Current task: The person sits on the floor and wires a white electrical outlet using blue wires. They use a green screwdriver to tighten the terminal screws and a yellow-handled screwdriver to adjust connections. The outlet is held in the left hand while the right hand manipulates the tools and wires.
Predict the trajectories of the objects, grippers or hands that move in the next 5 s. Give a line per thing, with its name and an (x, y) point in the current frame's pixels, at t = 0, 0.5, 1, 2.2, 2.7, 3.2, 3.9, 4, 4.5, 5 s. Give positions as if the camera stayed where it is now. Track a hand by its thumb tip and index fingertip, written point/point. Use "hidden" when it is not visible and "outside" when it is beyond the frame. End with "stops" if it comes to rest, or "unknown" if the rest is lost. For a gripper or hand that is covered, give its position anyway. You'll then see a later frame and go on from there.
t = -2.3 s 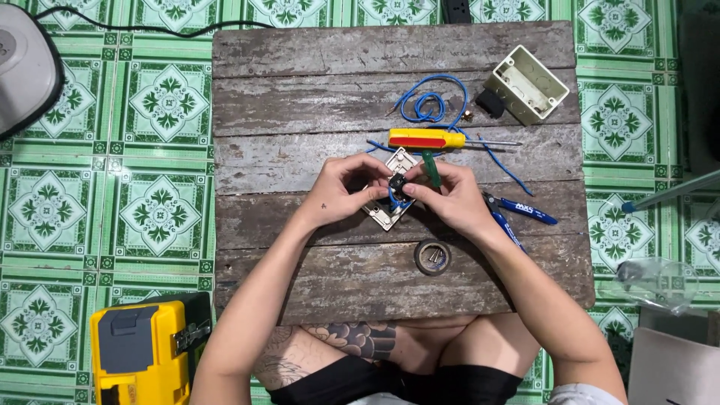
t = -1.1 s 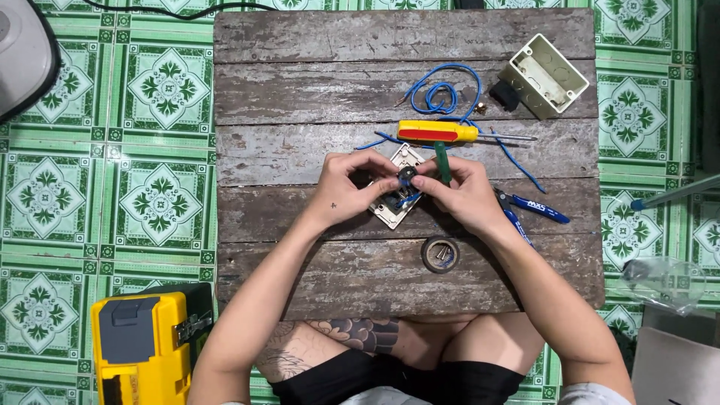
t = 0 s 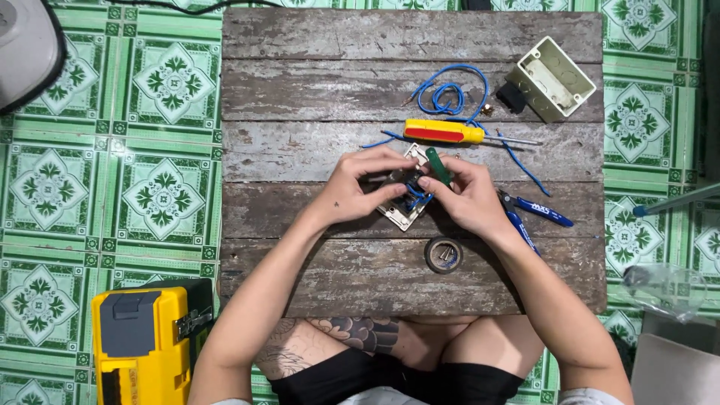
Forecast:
green screwdriver: (439, 168) (445, 174) (471, 149) (466, 174) (464, 176) stops
left hand: (408, 188)/(417, 167) (406, 195)/(410, 174) (410, 196)/(412, 181) (411, 193)/(412, 183) stops
right hand: (421, 184)/(419, 179) (419, 190)/(427, 182) (475, 155)/(449, 138) (458, 178)/(507, 131) (452, 179)/(504, 138) (455, 178)/(490, 138) (461, 186)/(479, 155) (453, 187)/(483, 150) (455, 184)/(480, 155) (459, 180)/(491, 146)

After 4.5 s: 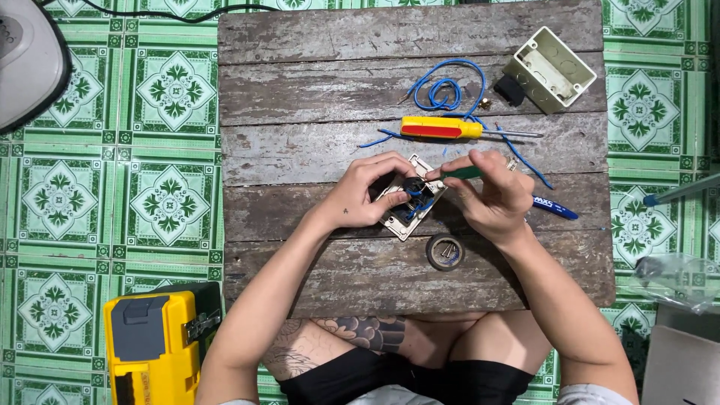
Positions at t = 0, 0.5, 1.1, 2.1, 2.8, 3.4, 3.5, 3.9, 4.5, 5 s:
right hand: (452, 180)/(475, 151) (456, 176)/(486, 141) (453, 179)/(476, 156) (450, 177)/(474, 152) (461, 172)/(481, 146) (457, 176)/(480, 153) (459, 174)/(481, 147) (460, 174)/(481, 146) (448, 183)/(472, 160) (457, 181)/(473, 159)

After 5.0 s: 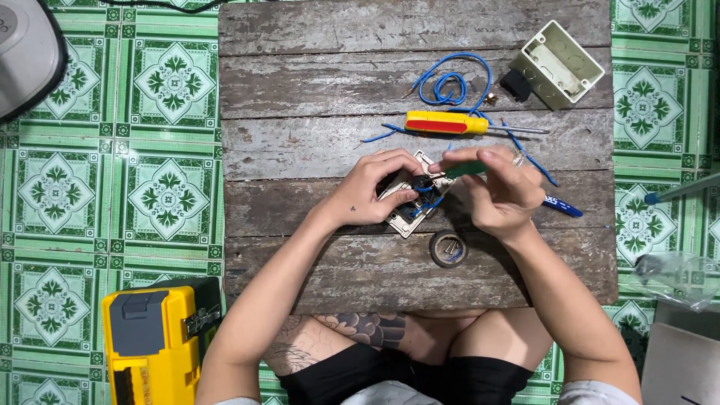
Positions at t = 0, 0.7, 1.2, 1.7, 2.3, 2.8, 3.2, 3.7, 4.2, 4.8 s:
right hand: (463, 177)/(480, 154) (464, 179)/(477, 161) (460, 181)/(479, 156) (462, 168)/(480, 139) (463, 162)/(479, 133) (458, 166)/(486, 125) (457, 161)/(476, 131) (457, 165)/(485, 124) (461, 165)/(482, 129) (464, 165)/(489, 131)

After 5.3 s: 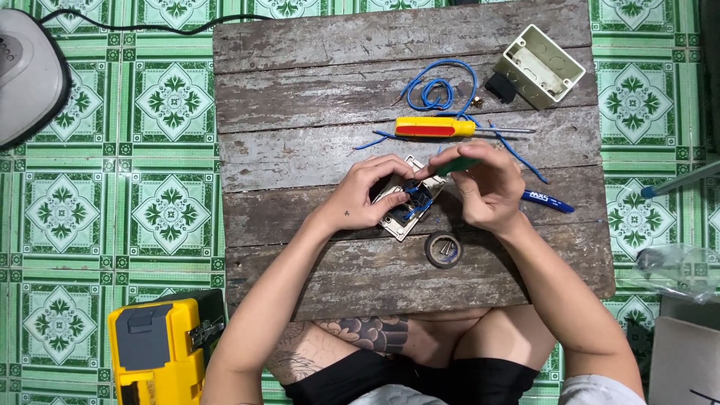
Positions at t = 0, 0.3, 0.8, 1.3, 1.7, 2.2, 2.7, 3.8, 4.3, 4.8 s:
right hand: (456, 169)/(463, 146) (444, 174)/(458, 153) (444, 168)/(458, 142) (447, 167)/(461, 134) (444, 167)/(460, 137) (461, 173)/(472, 147) (456, 173)/(469, 144) (444, 173)/(467, 149) (440, 171)/(454, 144) (431, 172)/(441, 157)

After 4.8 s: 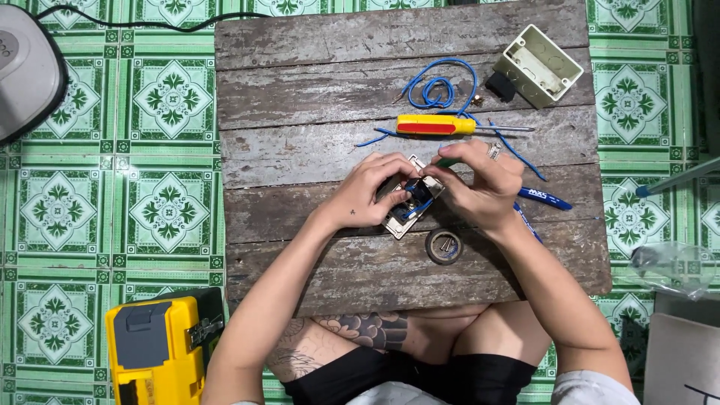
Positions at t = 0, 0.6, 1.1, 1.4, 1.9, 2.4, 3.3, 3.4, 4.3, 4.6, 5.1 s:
white electrical outlet with blue wires: (408, 197) (409, 197) (406, 197) (404, 196) (401, 180) (398, 166) (410, 150) (410, 148) (413, 149) (415, 141) (404, 149)
green screwdriver: (446, 163) (446, 158) (459, 155) (458, 146) hidden hidden (459, 171) (459, 171) (459, 171) (459, 171) hidden
left hand: (411, 194)/(415, 183) (412, 196)/(415, 183) (410, 192)/(414, 180) (408, 191)/(416, 177) (397, 167)/(401, 165) (396, 192)/(390, 145) (406, 174)/(407, 143) (408, 172)/(408, 141) (412, 168)/(409, 139) (420, 170)/(402, 130) (409, 159)/(395, 125)
right hand: (431, 168)/(442, 154) (437, 158)/(445, 135) (448, 155)/(468, 125) (448, 144)/(441, 123) (416, 171)/(417, 165) (422, 168)/(421, 154) (435, 153)/(428, 148) (436, 152)/(427, 148) (432, 152)/(426, 147) (432, 152)/(426, 143) (429, 162)/(427, 138)

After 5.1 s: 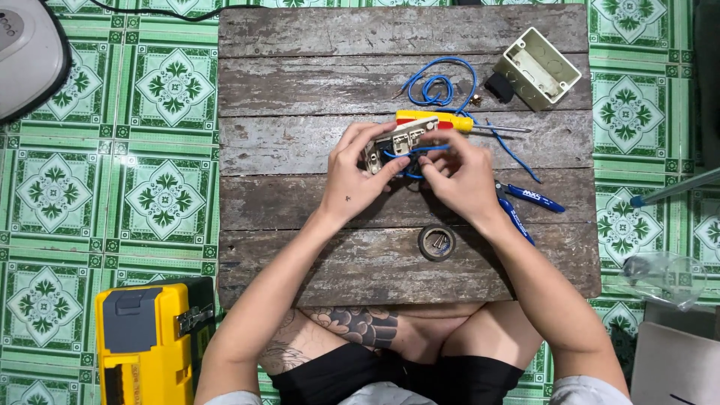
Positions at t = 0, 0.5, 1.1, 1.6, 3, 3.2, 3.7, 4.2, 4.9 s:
white electrical outlet with blue wires: (401, 146) (403, 165) (404, 164) (398, 167) (400, 170) (400, 172) (396, 173) stops
yellow and red screwdriver: (456, 123) (456, 123) (456, 123) (456, 123) (456, 123) (456, 123) (427, 129) (427, 130) (451, 134)
left hand: (405, 156)/(393, 121) (405, 166)/(401, 144) (391, 149)/(394, 148) (387, 148)/(387, 149) (388, 148)/(388, 150) (388, 151)/(388, 151) (395, 152)/(400, 149) (391, 152)/(393, 150) (389, 152)/(390, 152)
right hand: (425, 161)/(424, 137) (414, 165)/(414, 158) (417, 142)/(414, 138) (401, 135)/(403, 145) (424, 134)/(410, 131) (415, 132)/(412, 138) (412, 139)/(407, 145) (410, 143)/(408, 146) (401, 145)/(399, 148)

